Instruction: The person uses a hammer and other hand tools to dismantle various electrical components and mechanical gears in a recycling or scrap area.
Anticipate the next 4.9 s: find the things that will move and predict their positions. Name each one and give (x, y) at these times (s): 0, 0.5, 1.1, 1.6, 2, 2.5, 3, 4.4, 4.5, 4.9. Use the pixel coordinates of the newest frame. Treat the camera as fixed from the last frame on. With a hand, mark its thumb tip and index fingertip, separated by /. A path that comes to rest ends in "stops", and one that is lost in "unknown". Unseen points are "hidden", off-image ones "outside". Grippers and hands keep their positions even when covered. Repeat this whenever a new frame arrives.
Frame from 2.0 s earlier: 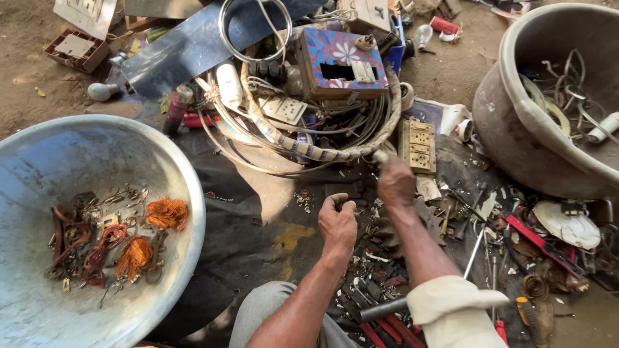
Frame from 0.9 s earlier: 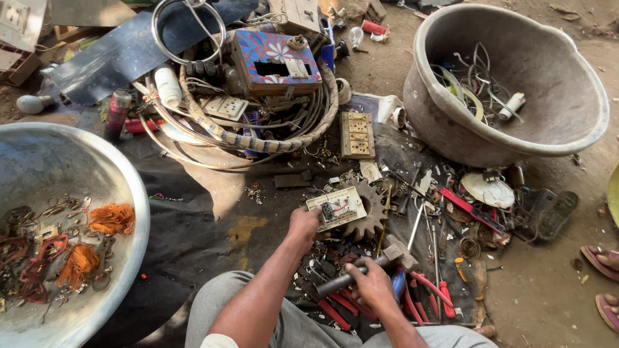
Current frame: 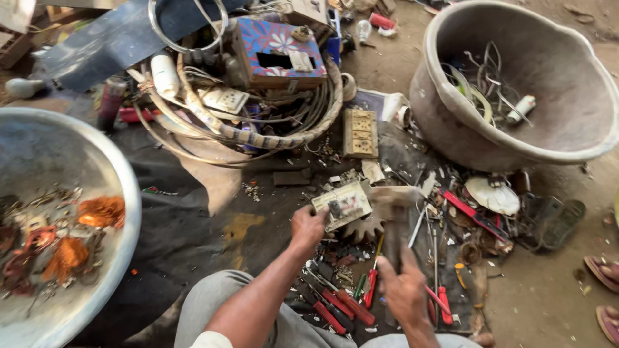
cream plastic switch plate: (341, 206) (343, 206) (350, 189) (381, 212) hidden hidden hidden hidden hidden hidden
metal-handled hammer: (394, 242) (389, 233) (363, 255) stops
left hand: (328, 206)/(327, 210) (327, 206)/(328, 209) (327, 194)/(332, 193) (307, 180)/(310, 185) (291, 183)/(289, 182) (289, 179)/(285, 176) (317, 175)/(328, 186) (314, 214)/(327, 221) (303, 212)/(317, 222) (281, 205)/(299, 215)
right hand: (380, 258)/(392, 235) (378, 256)/(389, 233) (354, 268)/(362, 257) (392, 229)/(389, 222) (299, 206)/(294, 199) (344, 145)/(343, 153) (339, 187)/(337, 191) (334, 291)/(324, 290) (328, 292)/(322, 298) (319, 288)/(315, 301)

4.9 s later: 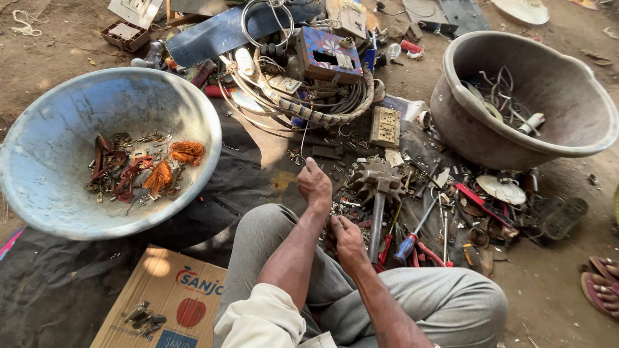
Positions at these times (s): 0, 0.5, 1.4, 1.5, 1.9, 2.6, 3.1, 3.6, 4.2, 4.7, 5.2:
thin wire with metal terminals: (327, 201) (325, 202) (305, 155) (305, 155) (310, 156) (322, 163) (318, 153) (343, 194) (343, 205) (339, 206) (345, 198)
left hand: (308, 158)/(320, 171) (303, 162)/(315, 174) (311, 147)/(319, 158) (311, 147)/(319, 158) (314, 148)/(321, 159) (318, 147)/(329, 152) (321, 146)/(327, 150) (339, 175)/(338, 186) (338, 187)/(329, 193) (313, 190)/(311, 187) (340, 197)/(344, 193)
right hand: (332, 217)/(328, 229) (335, 215)/(329, 226) (385, 198)/(354, 191) (384, 197)/(355, 191) (351, 212)/(346, 205) (325, 184)/(335, 168) (361, 214)/(355, 214) (362, 206)/(355, 204) (355, 207)/(350, 206) (355, 202)/(350, 202) (345, 205)/(346, 192)

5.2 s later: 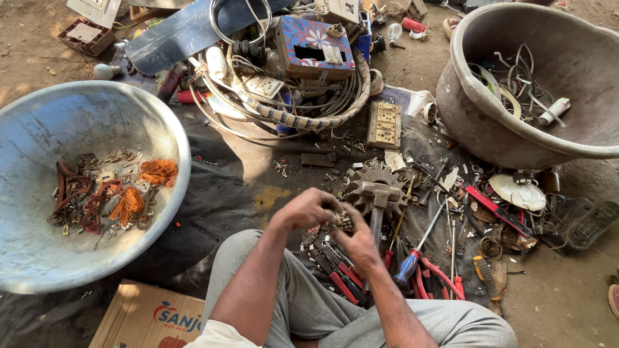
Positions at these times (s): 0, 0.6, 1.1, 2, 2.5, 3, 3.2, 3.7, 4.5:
thin wire with metal terminals: (339, 218) (339, 215) (340, 212) (348, 223) (351, 232) (350, 230) (348, 226) (349, 223) (358, 244)
left hand: (333, 219)/(338, 212) (343, 208)/(344, 204) (344, 200)/(344, 199) (347, 208)/(348, 211) (343, 213)/(353, 210) (351, 212)/(353, 211) (351, 208)/(346, 213) (352, 206)/(352, 212) (355, 229)/(350, 237)
right hand: (338, 228)/(340, 212) (341, 220)/(334, 220) (345, 215)/(337, 220) (352, 216)/(345, 222) (360, 216)/(350, 219) (355, 217)/(350, 224) (352, 218)/(349, 227) (355, 217)/(347, 230) (360, 222)/(353, 236)

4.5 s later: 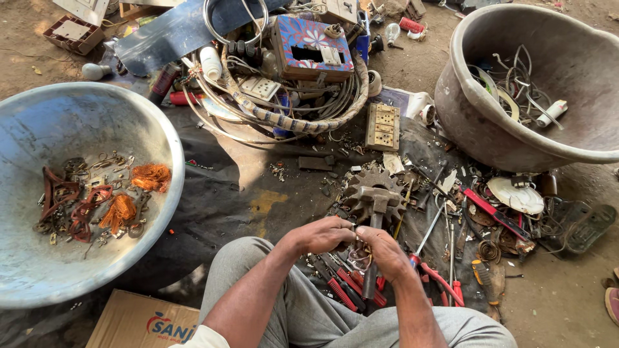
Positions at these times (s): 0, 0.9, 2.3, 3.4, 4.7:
thin wire with metal terminals: (359, 251) (358, 248) (384, 238) (377, 241) (347, 231)
left hand: (355, 236)/(351, 244) (356, 221)/(354, 235) (328, 194)/(330, 205) (295, 180)/(332, 185) (350, 209)/(352, 223)
right hand: (360, 229)/(354, 243) (370, 220)/(360, 234) (402, 214)/(396, 229) (389, 214)/(381, 226) (356, 221)/(347, 218)

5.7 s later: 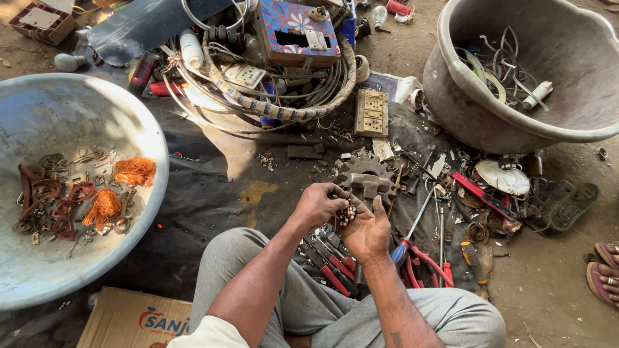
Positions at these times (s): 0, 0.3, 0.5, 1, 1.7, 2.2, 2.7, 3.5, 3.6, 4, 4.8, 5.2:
thin wire with metal terminals: (344, 212) (345, 212) (349, 216) (412, 203) hidden hidden hidden hidden hidden hidden hidden hidden
flat beige plastic piece: hidden hidden hidden hidden hidden hidden hidden (360, 120) (267, 100) hidden hidden hidden
left hand: (346, 202)/(345, 196) (344, 196)/(339, 199) (347, 202)/(342, 202) (326, 176)/(327, 184) (363, 211)/(375, 218) (297, 164)/(304, 172) (320, 164)/(320, 173) (327, 172)/(327, 176) (326, 170)/(326, 175) (323, 168)/(323, 174) (287, 155)/(283, 154) (288, 155)/(285, 153)
right hand: (381, 197)/(347, 193) (379, 199)/(347, 195) (372, 201)/(353, 198) (402, 208)/(403, 198) (382, 204)/(354, 201) (340, 223)/(331, 223) (398, 152)/(401, 155) (377, 136)/(379, 120) (354, 132)/(357, 113) (341, 146)/(341, 145) (321, 158)/(323, 158) (295, 200)/(305, 176)

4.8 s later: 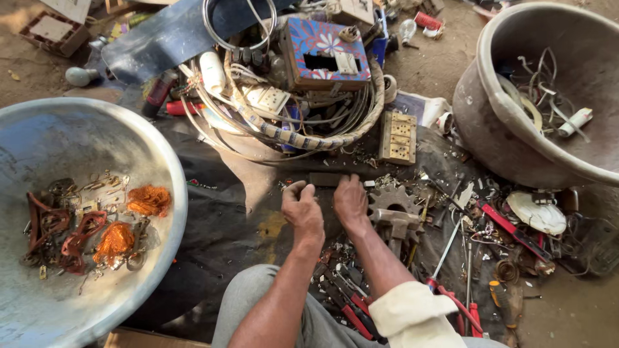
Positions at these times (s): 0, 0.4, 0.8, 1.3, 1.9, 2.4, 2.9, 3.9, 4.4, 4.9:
handful of dark scrap fragments: hidden hidden hidden (363, 257) (365, 255) (362, 252) (449, 250) hidden hidden hidden
left hand: (310, 186)/(305, 185) (311, 186)/(307, 184) (331, 194)/(329, 193) (341, 255)/(341, 233) (353, 256)/(350, 242) (356, 267)/(359, 243) (445, 272)/(443, 250) (340, 246)/(340, 241) (340, 253)/(342, 247) (348, 260)/(345, 253)
right hand: (342, 184)/(344, 182) (317, 232)/(327, 207) (332, 262)/(335, 245) (364, 279)/(385, 255) (361, 275)/(377, 246) (355, 265)/(355, 247) (441, 270)/(450, 244) (372, 261)/(373, 249) (364, 272)/(361, 243) (361, 264)/(353, 248)

